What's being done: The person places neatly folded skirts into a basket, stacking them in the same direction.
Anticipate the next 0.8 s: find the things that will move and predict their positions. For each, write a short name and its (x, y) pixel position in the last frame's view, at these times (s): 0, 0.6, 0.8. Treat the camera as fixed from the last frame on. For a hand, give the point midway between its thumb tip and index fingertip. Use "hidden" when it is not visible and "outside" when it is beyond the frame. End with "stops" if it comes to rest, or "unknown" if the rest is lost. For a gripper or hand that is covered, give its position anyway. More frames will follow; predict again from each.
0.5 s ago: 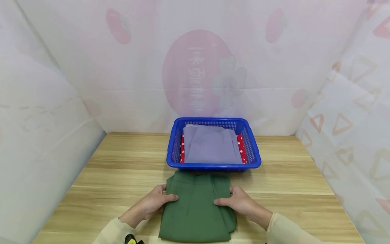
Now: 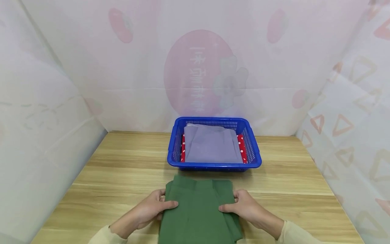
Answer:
folded green skirt: (199, 213) (206, 203) (209, 184)
left hand: (172, 196) (175, 184) (176, 167)
right hand: (222, 206) (225, 190) (227, 173)

